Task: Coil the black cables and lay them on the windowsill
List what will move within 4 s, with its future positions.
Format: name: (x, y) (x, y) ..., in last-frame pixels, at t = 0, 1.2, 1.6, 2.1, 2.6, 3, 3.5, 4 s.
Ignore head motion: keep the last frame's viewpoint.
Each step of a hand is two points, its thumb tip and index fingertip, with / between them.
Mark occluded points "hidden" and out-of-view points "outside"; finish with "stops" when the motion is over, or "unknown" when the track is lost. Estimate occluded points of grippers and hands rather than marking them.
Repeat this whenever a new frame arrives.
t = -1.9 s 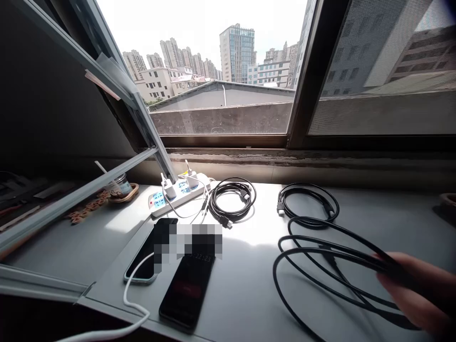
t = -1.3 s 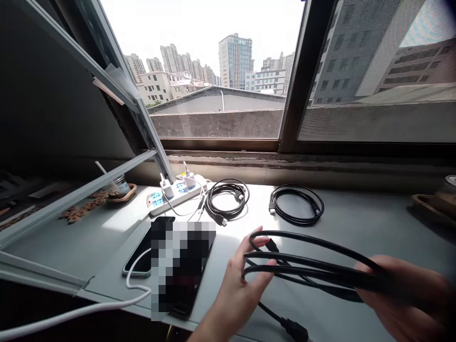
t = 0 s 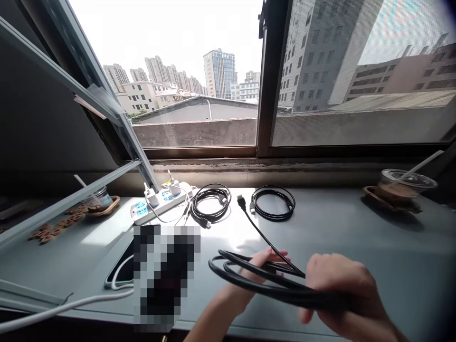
black HDMI cable: (274, 276) (286, 215) (288, 219) (276, 224) (277, 229) (271, 227) stops
left hand: (269, 245)/(287, 260) (290, 197)/(280, 212) (291, 207)/(286, 204) (276, 207)/(267, 215) (275, 200)/(255, 212) (265, 197)/(250, 208) (263, 196)/(251, 207) (266, 196)/(253, 211)
right hand: (310, 304)/(299, 320) (286, 196)/(290, 199) (291, 198)/(305, 206) (280, 205)/(291, 216) (281, 206)/(294, 225) (277, 215)/(279, 202) (283, 208)/(281, 205) (283, 206)/(276, 200)

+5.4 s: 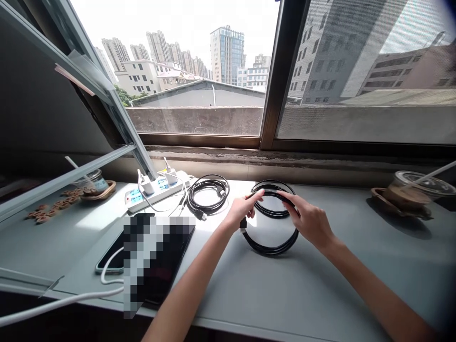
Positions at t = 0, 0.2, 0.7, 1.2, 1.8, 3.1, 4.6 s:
black HDMI cable: (270, 223) (274, 225) (273, 219) (271, 207) (279, 203) (275, 200) (276, 200)
left hand: (264, 193)/(260, 204) (263, 208)/(258, 213) (255, 208)/(254, 213) (253, 196)/(247, 203) (260, 196)/(258, 200) (255, 197)/(250, 185) (261, 201)/(255, 205)
right hand: (285, 203)/(278, 192) (285, 203)/(279, 194) (286, 207)/(281, 191) (286, 199)/(282, 189) (296, 191)/(292, 186) (292, 196)/(291, 188) (297, 203)/(295, 201)

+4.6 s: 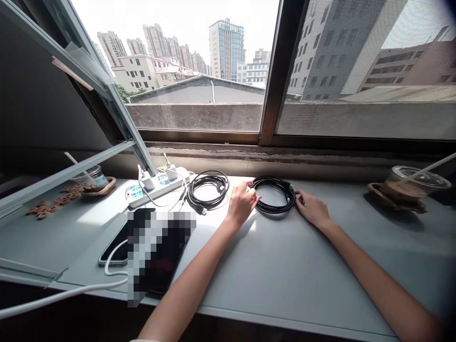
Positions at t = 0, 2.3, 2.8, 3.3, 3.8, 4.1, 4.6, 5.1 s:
black HDMI cable: (208, 190) (207, 190) (207, 189) (205, 179) (214, 193) (217, 194) (206, 179) (229, 177)
left hand: (260, 196)/(254, 200) (227, 195)/(230, 188) (227, 186)/(226, 185) (226, 171)/(225, 171) (235, 194)/(234, 186) (237, 204)/(238, 196) (228, 170)/(228, 171) (254, 188)/(255, 181)

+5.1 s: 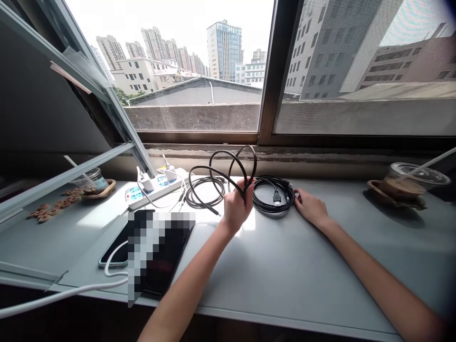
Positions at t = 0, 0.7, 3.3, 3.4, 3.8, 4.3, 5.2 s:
black HDMI cable: (227, 177) (299, 232) (297, 252) stops
left hand: (251, 187)/(252, 181) (316, 259)/(290, 257) unknown
right hand: (295, 197)/(293, 195) (296, 197)/(293, 196) (302, 213)/(312, 227) (302, 213)/(311, 227) (302, 213)/(316, 226) (300, 215)/(313, 227) (299, 226)/(303, 225)

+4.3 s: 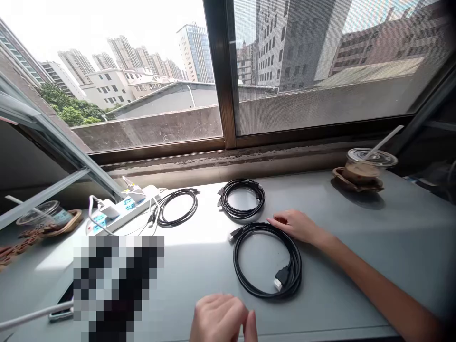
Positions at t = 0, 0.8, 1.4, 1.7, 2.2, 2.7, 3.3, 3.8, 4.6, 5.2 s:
black HDMI cable: (267, 259) (267, 262) (268, 262) (268, 262) (268, 261) (269, 262) (269, 261) (269, 259) (196, 201) (196, 180)
right hand: (269, 219)/(283, 229) (269, 231)/(275, 228) (268, 231)/(280, 232) (267, 230)/(280, 232) (268, 228)/(285, 236) (267, 229)/(290, 231) (269, 228)/(289, 233) (271, 226)/(277, 234) (201, 246)/(225, 228) (189, 191)/(204, 179)

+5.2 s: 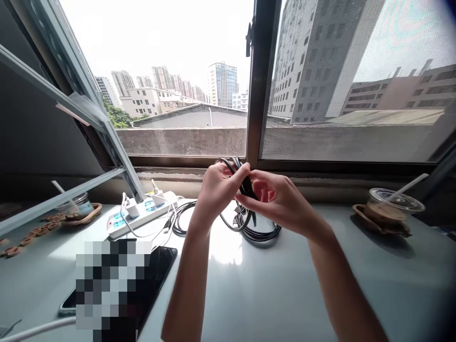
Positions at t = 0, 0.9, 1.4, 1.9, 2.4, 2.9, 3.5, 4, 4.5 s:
black HDMI cable: (239, 192) (248, 196) (228, 193) (240, 206) (230, 192) (245, 200) (262, 174) (276, 183) (267, 172)
left hand: (253, 164)/(246, 180) (218, 150)/(226, 164) (226, 155)/(225, 161) unknown
right hand: (235, 201)/(244, 193) (314, 159)/(310, 153) (302, 155)/(316, 172) (258, 174)/(266, 185) (273, 175)/(276, 156) (263, 184)/(253, 183) (344, 140)/(329, 149) (366, 133)/(345, 135) (337, 138)/(318, 146)

